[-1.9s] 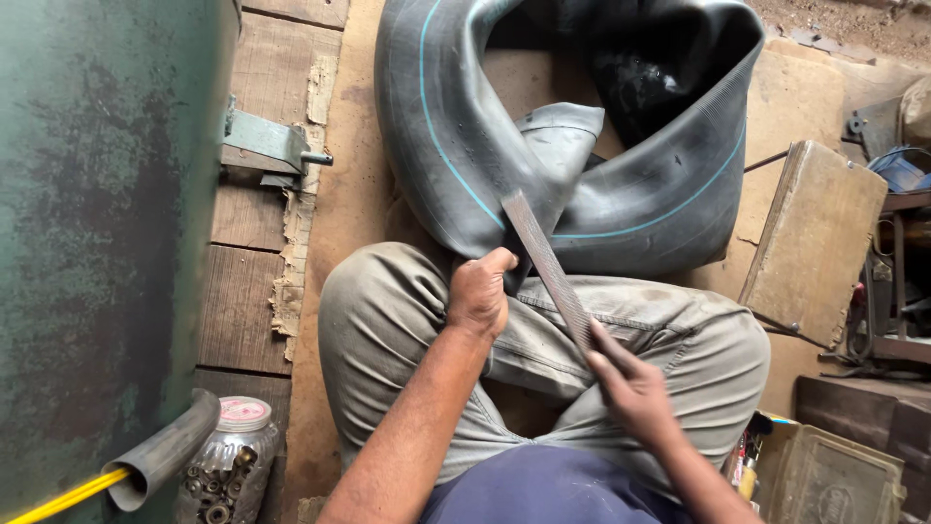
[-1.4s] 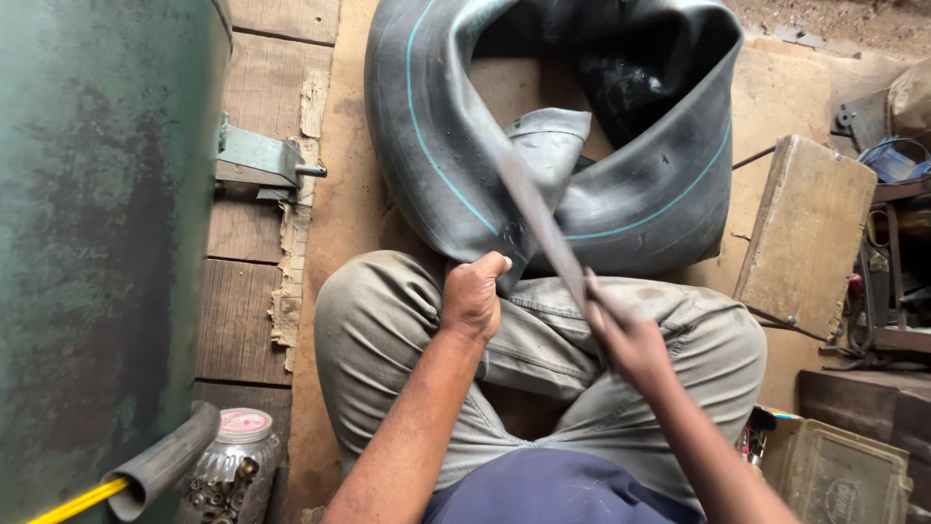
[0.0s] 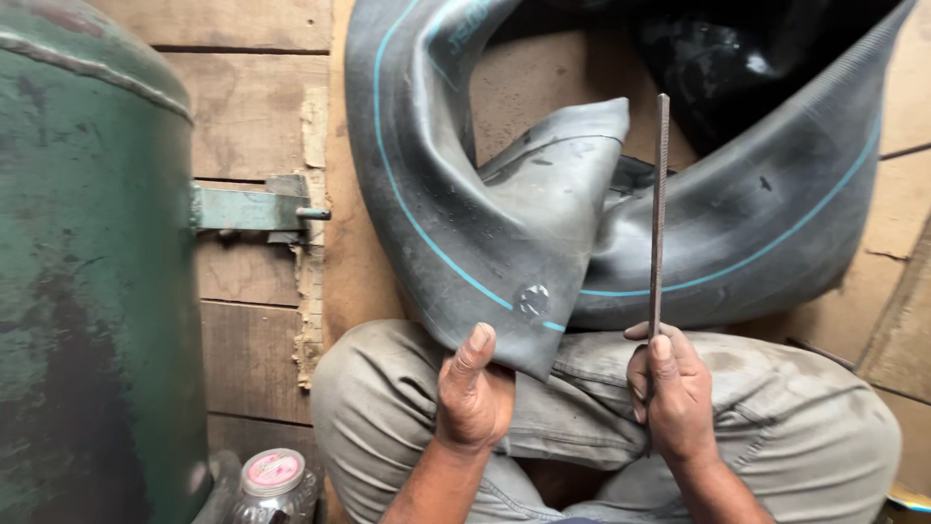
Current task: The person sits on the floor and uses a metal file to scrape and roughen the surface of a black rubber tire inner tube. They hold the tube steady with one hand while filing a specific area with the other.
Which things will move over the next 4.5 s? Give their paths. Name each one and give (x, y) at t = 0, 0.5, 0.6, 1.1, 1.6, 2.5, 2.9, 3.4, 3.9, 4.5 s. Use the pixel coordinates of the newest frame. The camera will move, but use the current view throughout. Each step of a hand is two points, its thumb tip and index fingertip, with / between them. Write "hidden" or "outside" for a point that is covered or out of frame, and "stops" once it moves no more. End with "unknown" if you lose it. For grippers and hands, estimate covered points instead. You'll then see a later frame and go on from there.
flat metal file: (659, 233) (562, 222) (546, 212) (560, 154) (603, 285) (506, 130) (609, 284) (591, 217) (521, 93) (502, 75)
black rubber inner tube: (567, 175) (582, 155) (574, 144) (587, 115) (588, 126) (587, 125) (593, 131) (596, 133) (598, 127) (593, 123)
left hand: (478, 334)/(494, 291) (539, 304)/(544, 289) (533, 284)/(540, 272) (519, 239)/(520, 220) (540, 252)/(538, 242) (542, 253)/(543, 244) (552, 261)/(551, 263) (547, 261)/(548, 255) (539, 254)/(541, 248) (530, 252)/(534, 240)
right hand: (658, 339)/(630, 336) (582, 331)/(584, 292) (576, 315)/(574, 275) (606, 281)/(591, 258) (663, 370)/(655, 320) (575, 246)/(581, 203) (662, 369)/(661, 324) (652, 317)/(652, 274) (589, 228)/(594, 182) (569, 202)/(573, 155)

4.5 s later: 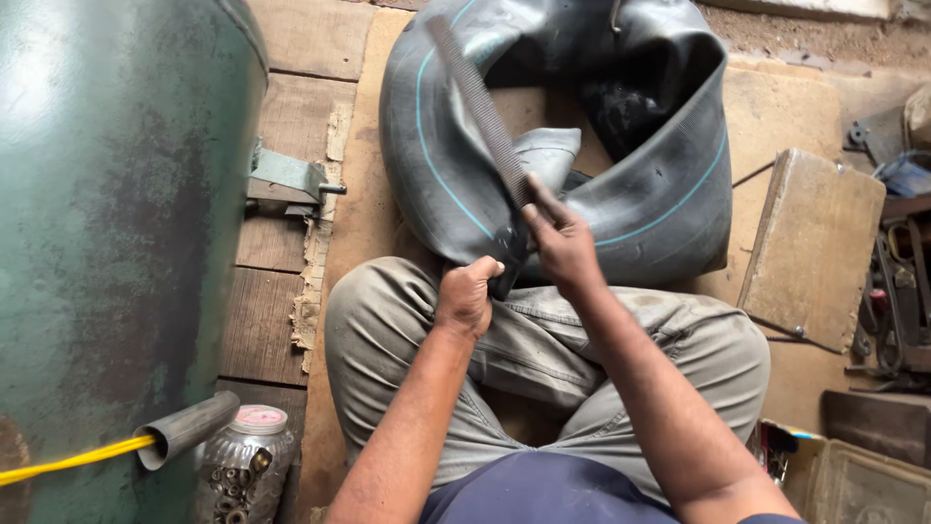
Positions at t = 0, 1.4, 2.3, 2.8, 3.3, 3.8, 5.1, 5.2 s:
flat metal file: (483, 116) (535, 217) (570, 241) (581, 206) (491, 193) (552, 272) (527, 244) (492, 199)
black rubber inner tube: (548, 160) (511, 168) (523, 153) (530, 159) (537, 159) stops
left hand: (497, 261)/(501, 252) (437, 231)/(462, 225) (448, 201)/(482, 198) (509, 249)/(509, 240) (506, 258)/(507, 257) (514, 267)/(513, 268) stops
right hand: (530, 215)/(534, 182) (562, 296)/(562, 315) (572, 254)/(556, 281) (612, 307)/(616, 273) (541, 283)/(544, 249) (594, 341)/(591, 307) (581, 323)/(580, 288) (553, 289)/(555, 257)

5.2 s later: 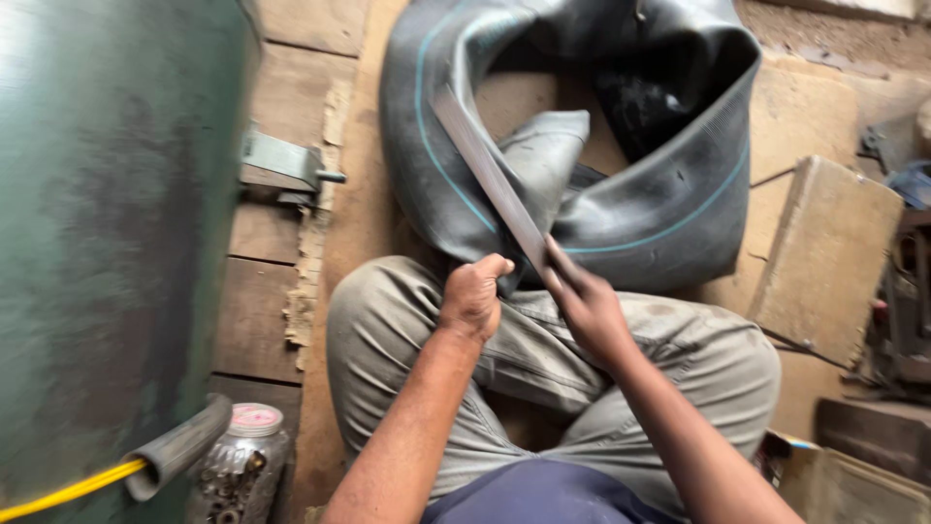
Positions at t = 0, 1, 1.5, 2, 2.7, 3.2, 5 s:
flat metal file: (495, 189) (546, 226) (500, 105) (479, 138) (476, 137) (545, 239) (553, 226)
right hand: (553, 285)/(556, 251) (597, 296)/(595, 261) (549, 217)/(554, 185) (530, 243)/(534, 211) (531, 252)/(536, 214) (587, 330)/(578, 346) (609, 310)/(614, 343)

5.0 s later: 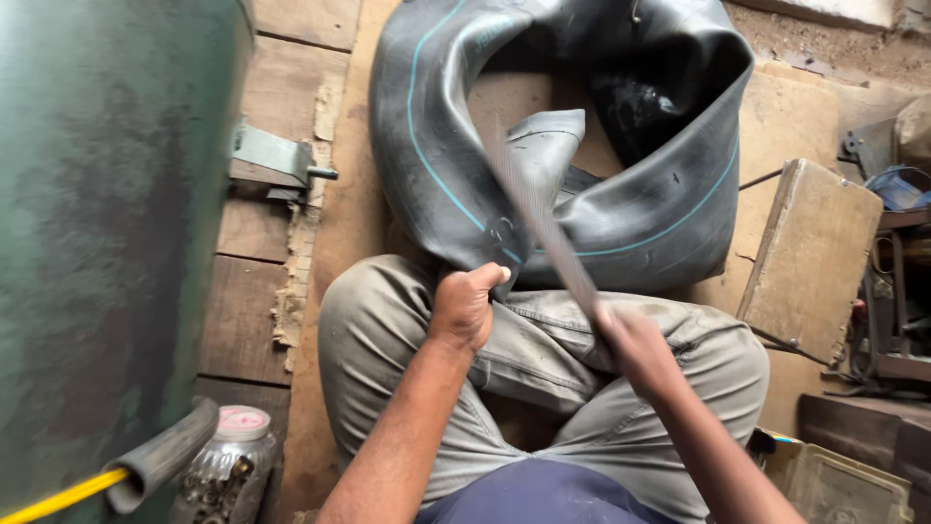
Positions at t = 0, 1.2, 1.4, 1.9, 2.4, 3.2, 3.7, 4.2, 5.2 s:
flat metal file: (544, 226) (526, 169) (560, 310) (545, 236) (504, 145) (558, 274) (527, 160) (485, 132) (546, 289)
right hand: (600, 309)/(604, 342) (573, 293)/(572, 288) (607, 372)/(604, 400) (598, 329)/(598, 345) (556, 251)/(557, 284) (603, 348)/(602, 382) (571, 269)/(570, 300) (538, 236)/(534, 266) (590, 363)/(588, 391)

